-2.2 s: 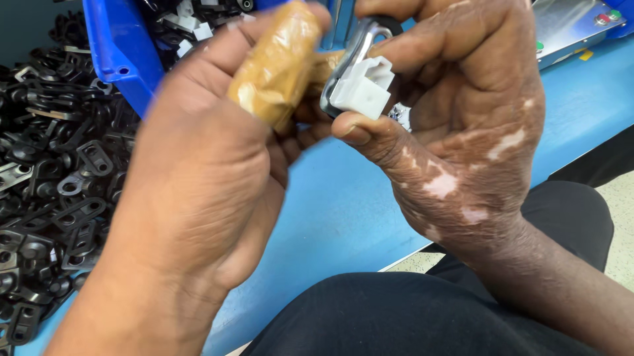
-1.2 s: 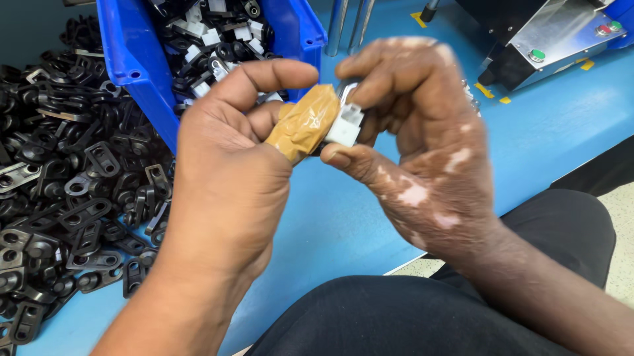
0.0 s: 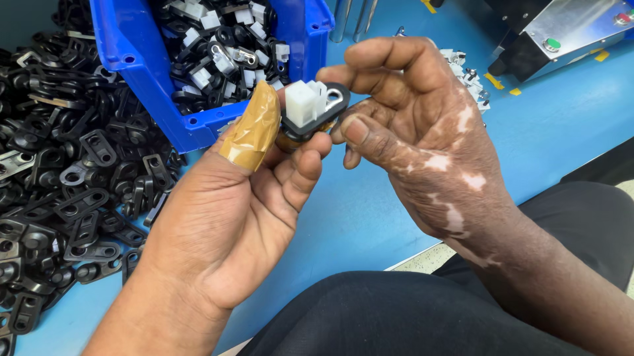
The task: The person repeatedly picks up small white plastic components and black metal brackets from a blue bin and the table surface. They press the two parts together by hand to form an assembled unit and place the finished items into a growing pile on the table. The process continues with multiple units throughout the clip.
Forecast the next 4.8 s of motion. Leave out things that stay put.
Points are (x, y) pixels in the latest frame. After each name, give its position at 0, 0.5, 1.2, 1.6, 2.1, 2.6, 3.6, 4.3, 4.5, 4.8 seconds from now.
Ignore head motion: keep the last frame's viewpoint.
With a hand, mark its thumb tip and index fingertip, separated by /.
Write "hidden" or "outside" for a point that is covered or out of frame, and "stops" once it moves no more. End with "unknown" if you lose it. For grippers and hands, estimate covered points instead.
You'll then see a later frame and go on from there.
white plastic component with black bracket: (313, 107) (270, 121) hidden hidden hidden hidden hidden hidden hidden hidden
pile of white plastic components: (464, 77) (464, 77) (464, 77) (549, 22) (509, 32) (438, 88) (327, 208) (327, 208) (327, 208) (324, 184)
left hand: (260, 93)/(300, 102) (269, 115)/(273, 85) (433, 96)/(403, 61) (434, 32)/(426, 16) (465, 33)/(462, 46) (400, 91)/(402, 86) unknown
right hand: (355, 129)/(359, 62) (303, 156)/(310, 94) (413, 166)/(493, 113) (439, 107)/(520, 82) (480, 48)/(478, 71) (411, 108)/(416, 92) (457, 113)/(527, 67) (458, 71)/(474, 70) (435, 74)/(433, 74) (374, 153)/(390, 109)

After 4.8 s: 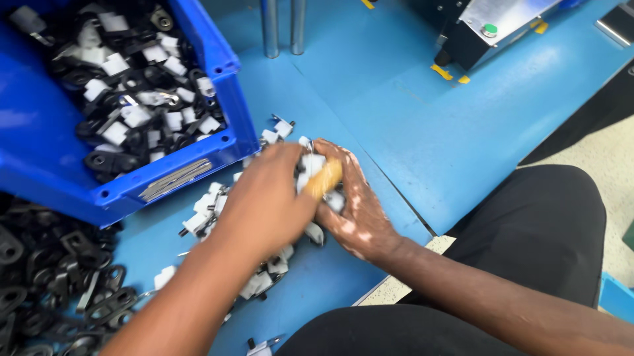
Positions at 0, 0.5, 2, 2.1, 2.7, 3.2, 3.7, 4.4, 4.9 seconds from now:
pile of white plastic components: (267, 232) (251, 221) (228, 216) stops
left hand: (323, 178)/(300, 160) (265, 314)/(224, 251) outside unknown
right hand: (310, 197)/(324, 140) (253, 154)/(262, 132) (230, 258)/(267, 191) (229, 259)/(268, 191) (230, 253)/(272, 188) (231, 260)/(275, 188) (251, 252)/(286, 180) (242, 247)/(280, 181) (225, 329)/(230, 243)

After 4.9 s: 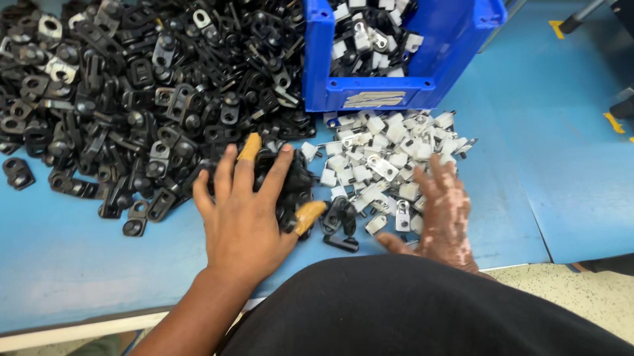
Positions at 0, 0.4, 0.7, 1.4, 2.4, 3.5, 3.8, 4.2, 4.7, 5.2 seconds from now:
handful of black brackets: (292, 203) (314, 206) (315, 224) (315, 224) hidden hidden hidden hidden hidden hidden
white plastic component with metal tab: hidden hidden hidden hidden (414, 175) (498, 137) (500, 148) (545, 101) (603, 78) outside
black oblong bracket: hidden hidden hidden hidden (390, 184) (428, 143) (432, 137) (528, 163) (531, 122) (597, 62)
left hand: (312, 213)/(289, 147) (320, 196)/(312, 127) (333, 181)/(313, 133) (294, 267)/(284, 242) (369, 199)/(380, 177) (411, 133)/(437, 138) (412, 124)/(438, 138) (522, 136)/(516, 98) (505, 106)/(503, 60) (549, 102)/(544, 52)
right hand: (374, 235)/(417, 170) (355, 227)/(376, 164) (358, 217)/(382, 154) (394, 259)/(391, 221) (412, 195)/(414, 169) (504, 159)/(520, 116) (506, 164)/(517, 123) (543, 123)/(535, 76) (582, 119)/outside (608, 105)/outside

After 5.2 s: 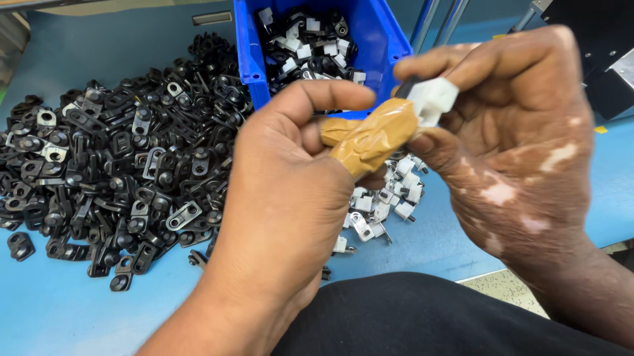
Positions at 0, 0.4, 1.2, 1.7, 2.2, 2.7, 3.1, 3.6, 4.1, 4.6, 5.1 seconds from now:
white plastic component with metal tab: (432, 100) (436, 81) (433, 80) (416, 138) (424, 149) (390, 220) hidden hidden hidden hidden hidden
black oblong bracket: (408, 89) (391, 90) (407, 58) (400, 119) (429, 110) hidden hidden hidden hidden hidden hidden
white plastic component with metal tab: hidden hidden hidden hidden hidden hidden hidden (352, 145) (345, 142) (358, 102) (388, 104)
black oblong bracket: hidden hidden hidden hidden hidden hidden hidden (295, 169) (318, 136) (347, 132) (366, 148)
left hand: (389, 125)/(380, 83) (356, 89)/(347, 55) (379, 55)/(364, 12) (395, 81)/(384, 58) (384, 132)/(384, 97) (276, 176)/(283, 160) (282, 223)/(276, 204) (268, 154)/(270, 154) (293, 147)/(322, 161) (331, 147)/(322, 101) (382, 92)/(370, 72)
right hand: (414, 124)/(461, 65) (399, 107)/(453, 61) (402, 108)/(426, 68) (379, 178)/(444, 100) (384, 191)/(450, 125) (396, 220)/(395, 200) (342, 196)/(346, 168) (346, 159)/(337, 135) (355, 159)/(351, 130) (362, 126)/(359, 91) (375, 135)/(408, 95)

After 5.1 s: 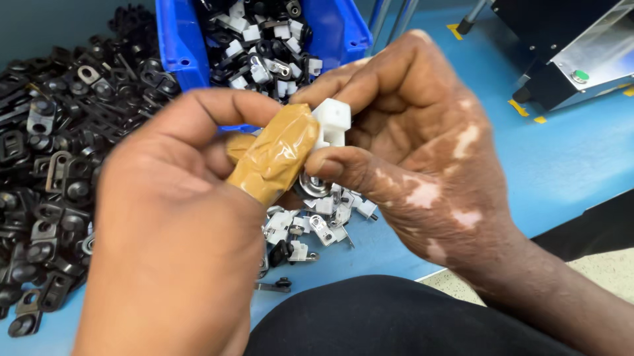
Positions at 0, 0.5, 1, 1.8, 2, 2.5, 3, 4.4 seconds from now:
white plastic component with metal tab: (331, 123) (360, 111) (369, 126) (288, 168) (273, 204) (329, 199) (287, 204) hidden
black oblong bracket: (307, 178) (323, 140) (319, 133) (249, 152) (248, 206) (335, 144) (278, 166) hidden
left hand: (322, 108)/(308, 80) (297, 149)/(295, 126) (277, 134)/(275, 110) (217, 177)/(175, 100) (240, 144)/(222, 97) (279, 176)/(280, 136) (255, 197)/(247, 159) (276, 239)/(274, 214)
right hand: (315, 163)/(355, 111) (341, 151)/(382, 89) (323, 166)/(345, 126) (259, 188)/(285, 143) (256, 233)/(297, 165) (287, 257)/(356, 178) (277, 257)/(300, 205) (385, 174)/(371, 175)

